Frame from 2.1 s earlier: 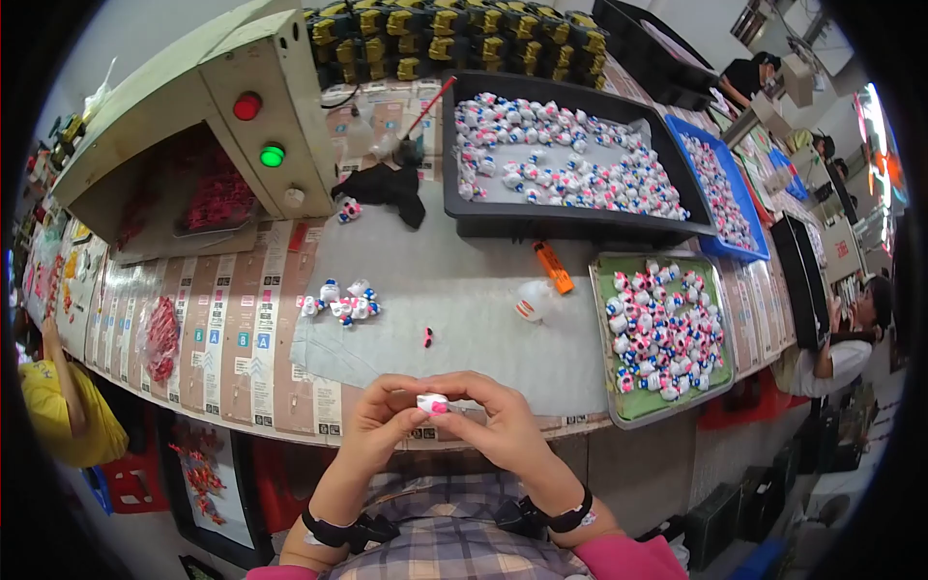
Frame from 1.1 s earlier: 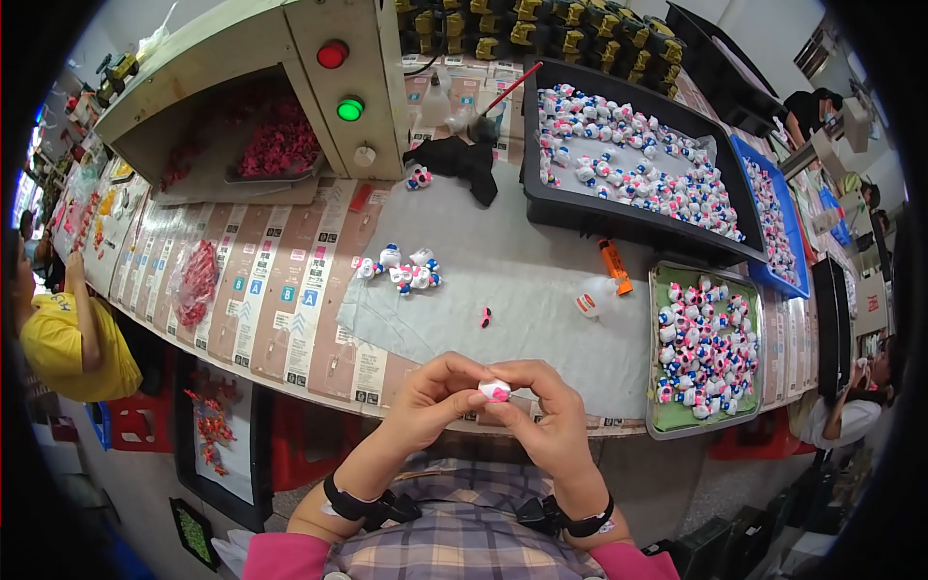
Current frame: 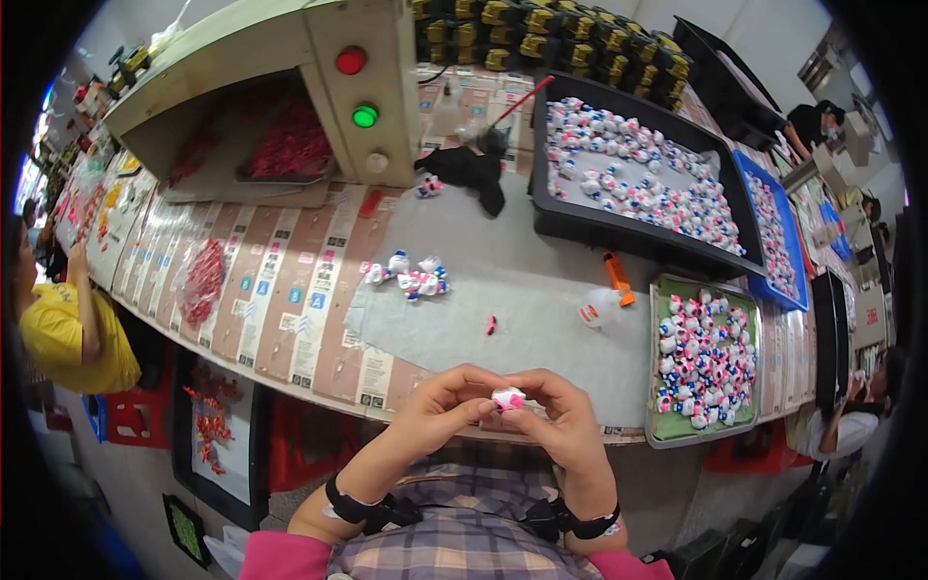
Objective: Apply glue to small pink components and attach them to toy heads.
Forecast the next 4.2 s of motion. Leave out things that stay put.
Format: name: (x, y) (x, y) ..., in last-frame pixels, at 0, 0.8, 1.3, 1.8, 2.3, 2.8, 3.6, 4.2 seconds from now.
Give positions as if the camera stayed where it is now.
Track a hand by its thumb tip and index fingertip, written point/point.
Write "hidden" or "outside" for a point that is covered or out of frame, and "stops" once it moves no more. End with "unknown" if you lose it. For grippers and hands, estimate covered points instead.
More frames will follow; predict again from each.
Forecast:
white cat toy figure: (378, 274) (356, 280) (477, 381) (489, 386) (492, 389) (491, 387) (490, 384) (439, 355)
translucent glue bottle: (599, 307) (599, 307) (614, 312) (633, 390) (574, 421) (569, 414) (584, 410) (616, 296)
left hand: (486, 405)/(502, 383) (354, 288)/(349, 268) (484, 395)/(493, 358) (494, 404)/(503, 361) (501, 411)/(511, 364) (501, 411)/(513, 366) (497, 409)/(509, 365) (445, 379)/(443, 332)
right hand: (508, 412)/(503, 383) (697, 365)/(719, 349) (591, 323)/(607, 299) (648, 410)/(664, 362) (549, 438)/(600, 396) (541, 425)/(589, 393) (556, 430)/(604, 388) (609, 305)/(625, 287)

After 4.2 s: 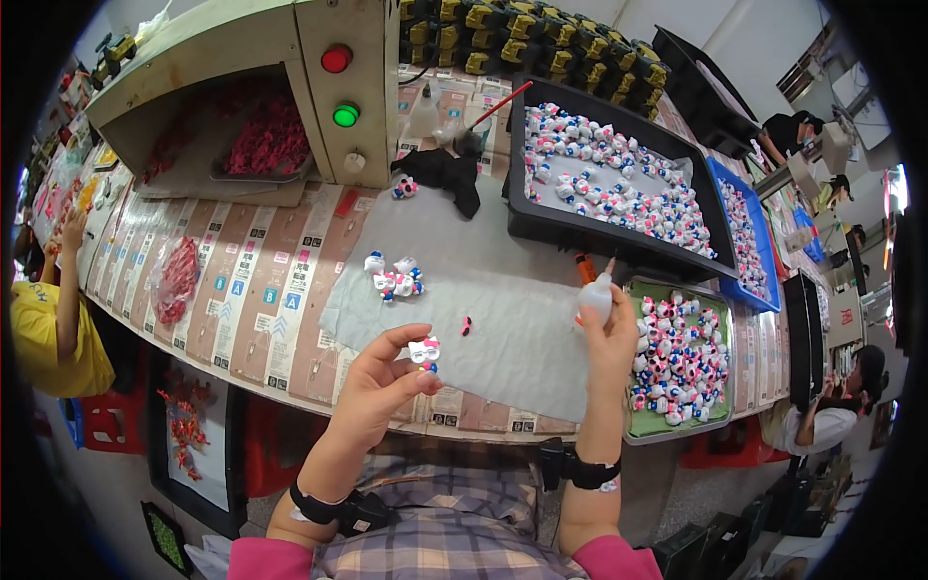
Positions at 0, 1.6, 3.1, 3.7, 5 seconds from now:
white cat toy figure: (425, 354) (459, 365) (481, 387) (486, 406) (487, 411)
tiny pink toy sunglasses: (467, 326) (474, 392) (487, 393) (492, 413) (496, 416)
left hand: (429, 378)/(426, 331) (468, 387)/(463, 345) (472, 399)/(484, 368) (476, 417)/(493, 393) (478, 419)/(497, 399)
right hand: (588, 307)/(604, 290) (483, 396)/(482, 385) (492, 400)/(505, 367) (485, 421)/(484, 369) (485, 423)/(487, 378)

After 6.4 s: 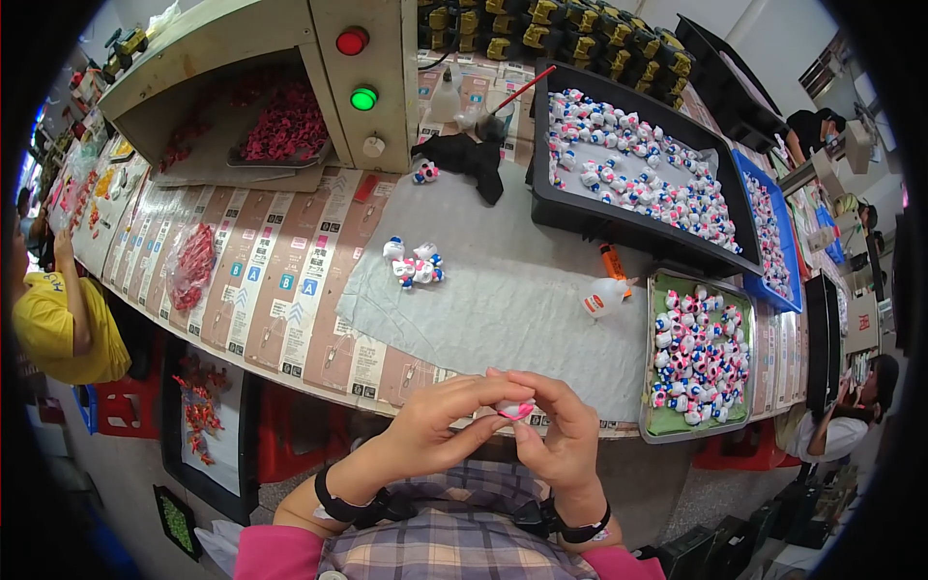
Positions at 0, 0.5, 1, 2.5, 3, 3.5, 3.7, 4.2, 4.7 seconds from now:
white cat toy figure: (515, 409) (513, 408) (515, 416) (597, 350) hidden hidden hidden hidden hidden
tiny pink toy sunglasses: (519, 415) (518, 414) (522, 420) (608, 349) hidden hidden hidden hidden hidden
left hand: (503, 421)/(522, 394) (503, 419)/(522, 395) (503, 425)/(524, 405) (486, 389)/(496, 354) (293, 163)/(301, 158) (317, 100)/(315, 88) (322, 106)/(317, 92) (322, 103)/(322, 92) (279, 86)/(288, 81)
right hand: (514, 425)/(513, 373) (516, 423)/(511, 375) (512, 429)/(511, 389) (605, 355)/(598, 337) (678, 347)/(690, 333) (537, 394)/(545, 374) (532, 395)/(538, 375) stops

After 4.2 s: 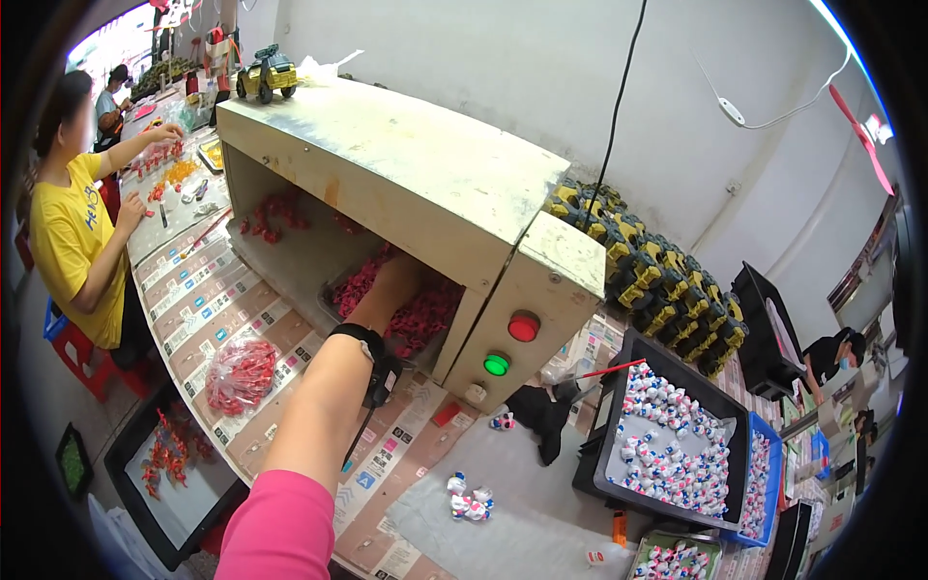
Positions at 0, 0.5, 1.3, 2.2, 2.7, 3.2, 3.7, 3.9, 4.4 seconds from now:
white cat toy figure: (455, 483) (455, 483) (455, 483) (459, 484) (449, 509) outside outside stops
translucent glue bottle: (603, 555) (603, 555) (603, 555) (603, 555) (625, 564) outside outside outside outside
left hand: (418, 267)/(421, 254) (394, 239)/(403, 237) (516, 563)/(489, 563) (444, 484)/(461, 473) (446, 516)/(457, 496) outside outside stops
right hand: outside outside outside outside/(627, 568) (608, 560)/(619, 551) outside outside outside outside

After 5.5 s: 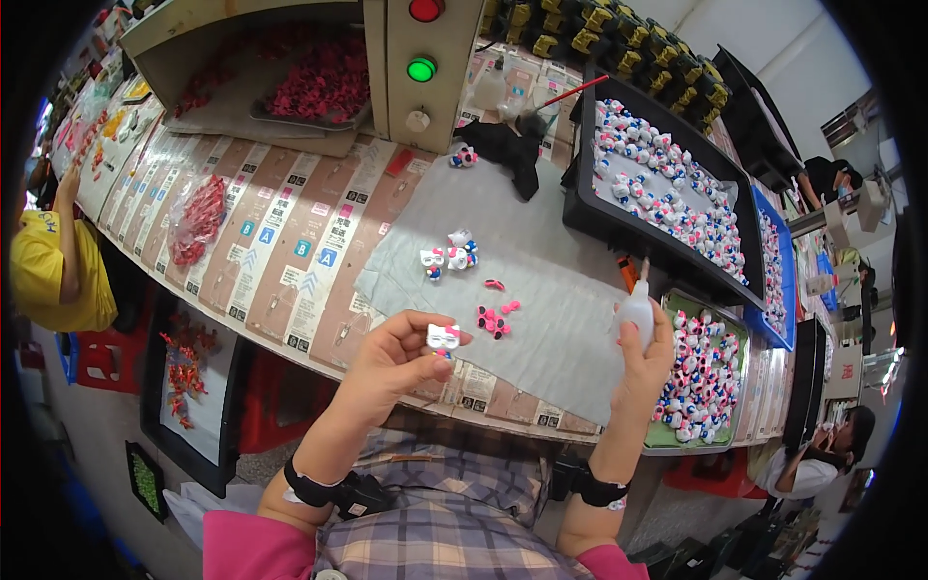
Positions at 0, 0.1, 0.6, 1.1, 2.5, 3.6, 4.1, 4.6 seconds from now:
white cat toy figure: (444, 339) (428, 332) (422, 322) (428, 318) (513, 365) (521, 395) stops
tiny pink toy sunglasses: (494, 284) (494, 284) (494, 284) (503, 282) (517, 379) (528, 403) stops
left hand: (450, 363)/(450, 326) (436, 350)/(435, 315) (433, 342)/(430, 305) (437, 343)/(435, 300) (509, 387)/(519, 344) (507, 406)/(533, 381) (506, 409)/(529, 395) (508, 404)/(531, 382)
right hand: (630, 324)/(645, 307) (617, 319)/(633, 299) (549, 306)/(553, 299) (510, 293)/(514, 285) (528, 386)/(532, 378) (518, 412)/(517, 365) (517, 415)/(517, 377) (516, 410)/(518, 372)

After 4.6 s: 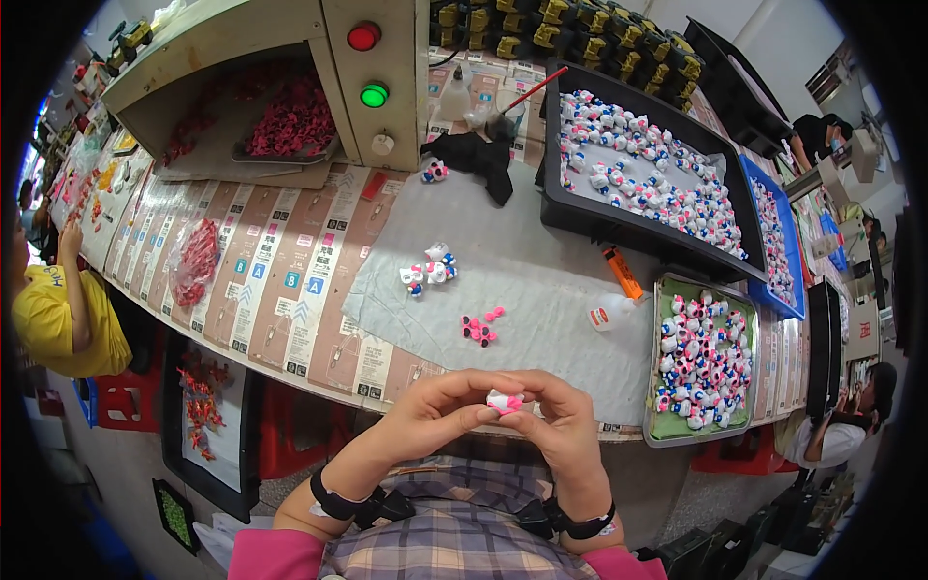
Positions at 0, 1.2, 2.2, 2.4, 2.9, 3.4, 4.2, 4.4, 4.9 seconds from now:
white cat toy figure: (503, 400) (499, 403) (491, 390) (492, 388) (494, 390) (503, 393) (688, 363) (691, 350) hidden
tiny pink toy sunglasses: (510, 406) (505, 411) (501, 395) (501, 393) (503, 396) (509, 399) (695, 367) (697, 352) hidden
right hand: (501, 415)/(500, 378) (505, 422)/(496, 379) (498, 406)/(494, 373) (499, 404)/(493, 372) (500, 406)/(495, 373) (511, 406)/(500, 375) (675, 374)/(692, 364) (686, 371)/(700, 362) (666, 374)/(680, 358)

